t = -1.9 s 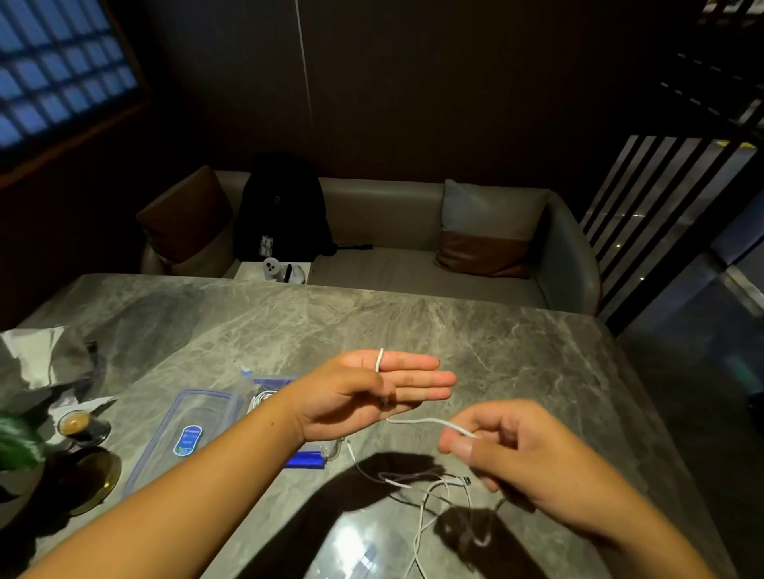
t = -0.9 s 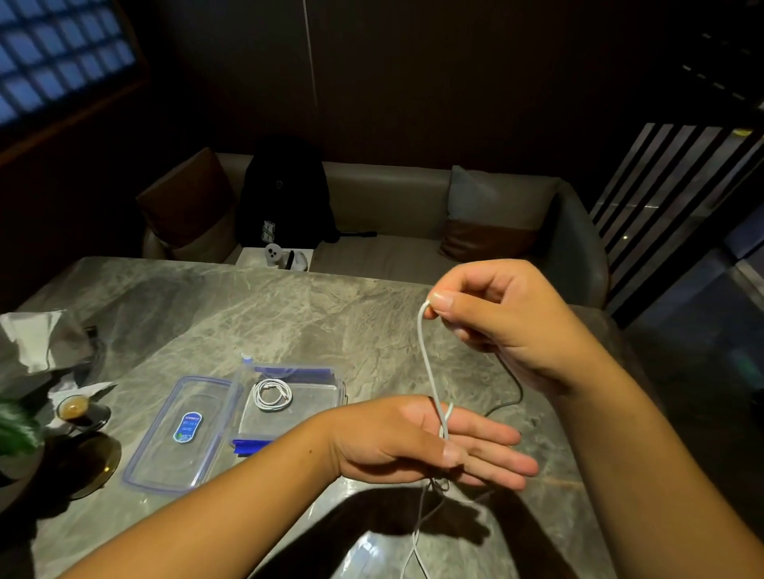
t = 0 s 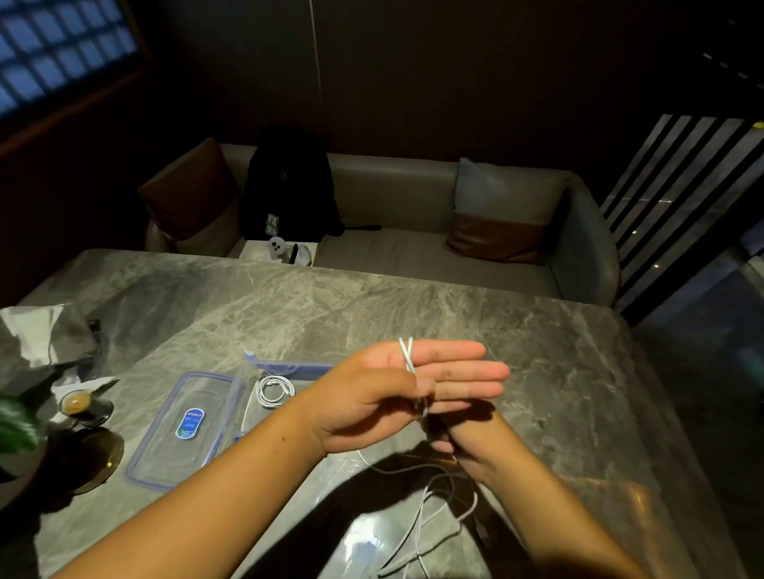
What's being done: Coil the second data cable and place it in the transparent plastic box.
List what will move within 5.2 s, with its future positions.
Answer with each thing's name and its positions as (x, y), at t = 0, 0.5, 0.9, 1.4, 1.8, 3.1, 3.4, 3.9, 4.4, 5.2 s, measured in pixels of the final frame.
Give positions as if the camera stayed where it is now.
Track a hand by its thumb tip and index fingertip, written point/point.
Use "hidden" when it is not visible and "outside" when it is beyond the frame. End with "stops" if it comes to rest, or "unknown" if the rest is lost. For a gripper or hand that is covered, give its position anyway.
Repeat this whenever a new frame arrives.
white data cable: (415, 380) (394, 392) (393, 406) (435, 417) (437, 413) (417, 388) (413, 391) (396, 393) (414, 428) (457, 426)
left hand: (438, 388)/(483, 352) (410, 383)/(442, 354) (406, 387)/(434, 361) (445, 441)/(480, 397) (464, 420)/(497, 395) (437, 383)/(474, 355) (431, 372)/(465, 350) (409, 366)/(433, 348) (431, 399)/(453, 386) (485, 447)/(519, 422)
right hand: (417, 395)/(396, 393) (397, 446)/(403, 470) (475, 405)/(459, 416) (467, 327)/(455, 347) (457, 319)/(443, 339) (419, 414)/(427, 407) (410, 421)/(417, 432) (397, 458)/(407, 487) (457, 426)/(455, 446) (481, 356)/(490, 386)

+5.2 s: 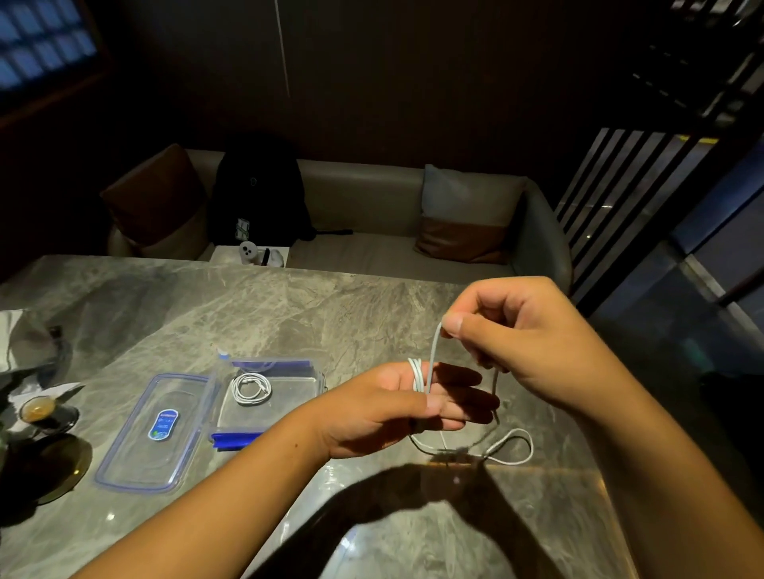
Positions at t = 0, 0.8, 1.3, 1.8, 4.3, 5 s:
white data cable: (424, 382) (423, 396) (402, 413) (388, 374) (383, 380) (381, 406)
left hand: (450, 402)/(478, 380) (456, 410)/(503, 398) (436, 392)/(493, 373) (405, 338)/(454, 320) (396, 358)/(449, 335) (395, 369)/(433, 357)

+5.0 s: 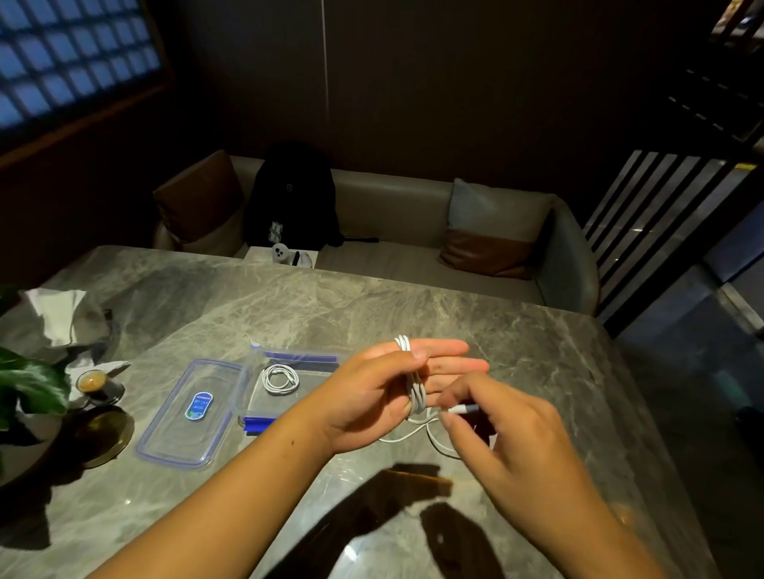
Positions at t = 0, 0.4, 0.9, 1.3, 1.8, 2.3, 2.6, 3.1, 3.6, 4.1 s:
white data cable: (415, 388) (430, 403) (429, 416) (431, 425) (452, 394) (439, 412) (437, 412) (436, 414) (430, 401) (430, 399)
left hand: (430, 356)/(464, 350) (453, 367)/(472, 382) (445, 373)/(502, 412) (448, 377)/(488, 407) (437, 381)/(454, 389) (418, 394)/(435, 389) (422, 386)/(438, 388) (426, 376)/(428, 388) (417, 367)/(415, 383) (419, 371)/(420, 388)
right hand: (441, 417)/(444, 417) (438, 402)/(453, 367) (434, 421)/(405, 370) (432, 419)/(419, 384) (438, 397)/(452, 397) (443, 408)/(446, 396) (449, 385)/(444, 386) (445, 380)/(445, 379) (418, 411)/(411, 384) (417, 402)/(422, 387)

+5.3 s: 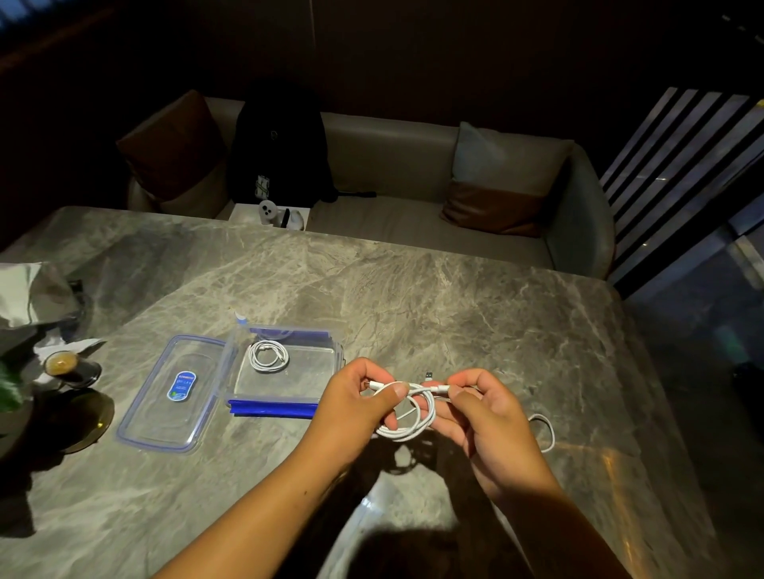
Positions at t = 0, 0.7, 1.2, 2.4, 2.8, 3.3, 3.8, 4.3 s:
white data cable: (408, 409) (415, 413) (414, 416) (420, 415) (412, 413) (346, 392) (287, 364) (275, 361)
left hand: (402, 385)/(392, 387) (403, 381)/(418, 388) (424, 415)/(420, 393) (410, 403)/(417, 394) (403, 402)/(407, 391) (339, 377)/(342, 373) (277, 351)/(284, 345) (262, 348)/(260, 344)
right hand: (448, 387)/(444, 383) (428, 406)/(414, 393) (434, 398)/(425, 396) (443, 390)/(429, 396) (436, 385)/(425, 395) (371, 376)/(364, 381) (310, 356)/(300, 362) (295, 360)/(292, 360)

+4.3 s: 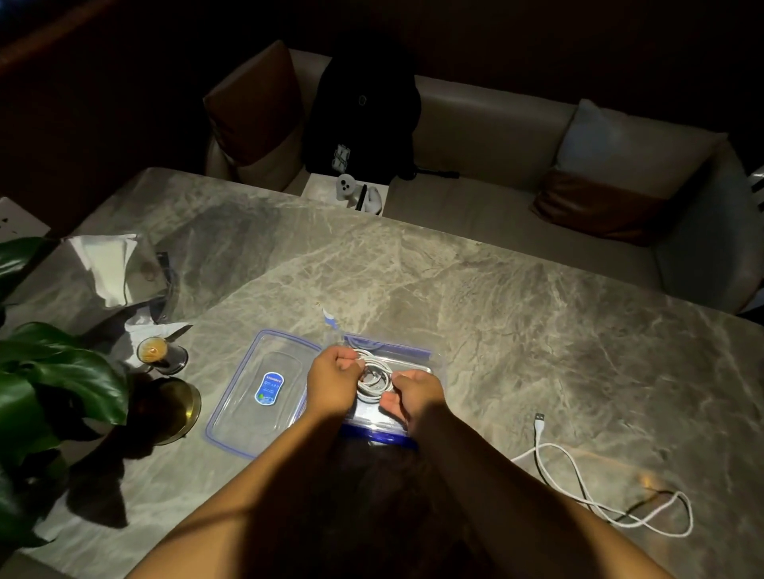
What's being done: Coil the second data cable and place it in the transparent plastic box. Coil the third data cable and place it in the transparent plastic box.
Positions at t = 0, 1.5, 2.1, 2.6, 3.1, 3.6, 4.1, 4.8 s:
white data cable: (372, 380) (378, 372) (390, 371) (382, 371) (374, 371) stops
white data cable: (591, 501) (591, 501) (591, 501) (591, 501) (591, 501) (591, 501) (492, 448) (479, 458)
left hand: (360, 363)/(359, 359) (359, 354)/(354, 364) (372, 364)/(375, 363) (443, 426)/(441, 384) (463, 461)/(462, 409) (497, 476)/(498, 434) (503, 481)/(496, 460) (497, 461)/(488, 466)
right hand: (391, 379)/(389, 380) (399, 364)/(418, 356) (391, 378)/(410, 365) (452, 443)/(469, 396) (511, 473)/(524, 431) (525, 480)/(533, 445) (531, 468)/(523, 451) (514, 456)/(516, 448)

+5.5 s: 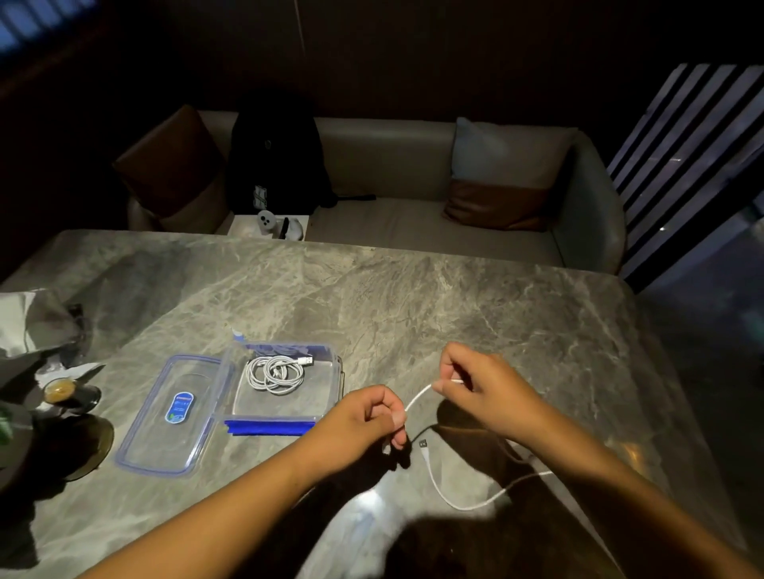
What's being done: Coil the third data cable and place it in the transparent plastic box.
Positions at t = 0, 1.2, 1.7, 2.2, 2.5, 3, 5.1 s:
white data cable: (460, 400) (449, 270) (438, 329) (386, 314) (391, 416) (440, 385) (385, 372)
left hand: (404, 415)/(404, 422) (442, 420)/(504, 422) (467, 436)/(547, 421) (422, 346)/(480, 309) (394, 344)/(432, 314) (390, 372)/(425, 348) (399, 351)/(448, 322)
right hand: (433, 383)/(449, 382) (467, 249)/(492, 258) (446, 285)/(463, 299) (402, 404)/(389, 440) (396, 461)/(384, 483) (507, 396)/(493, 426) (380, 412)/(372, 439)

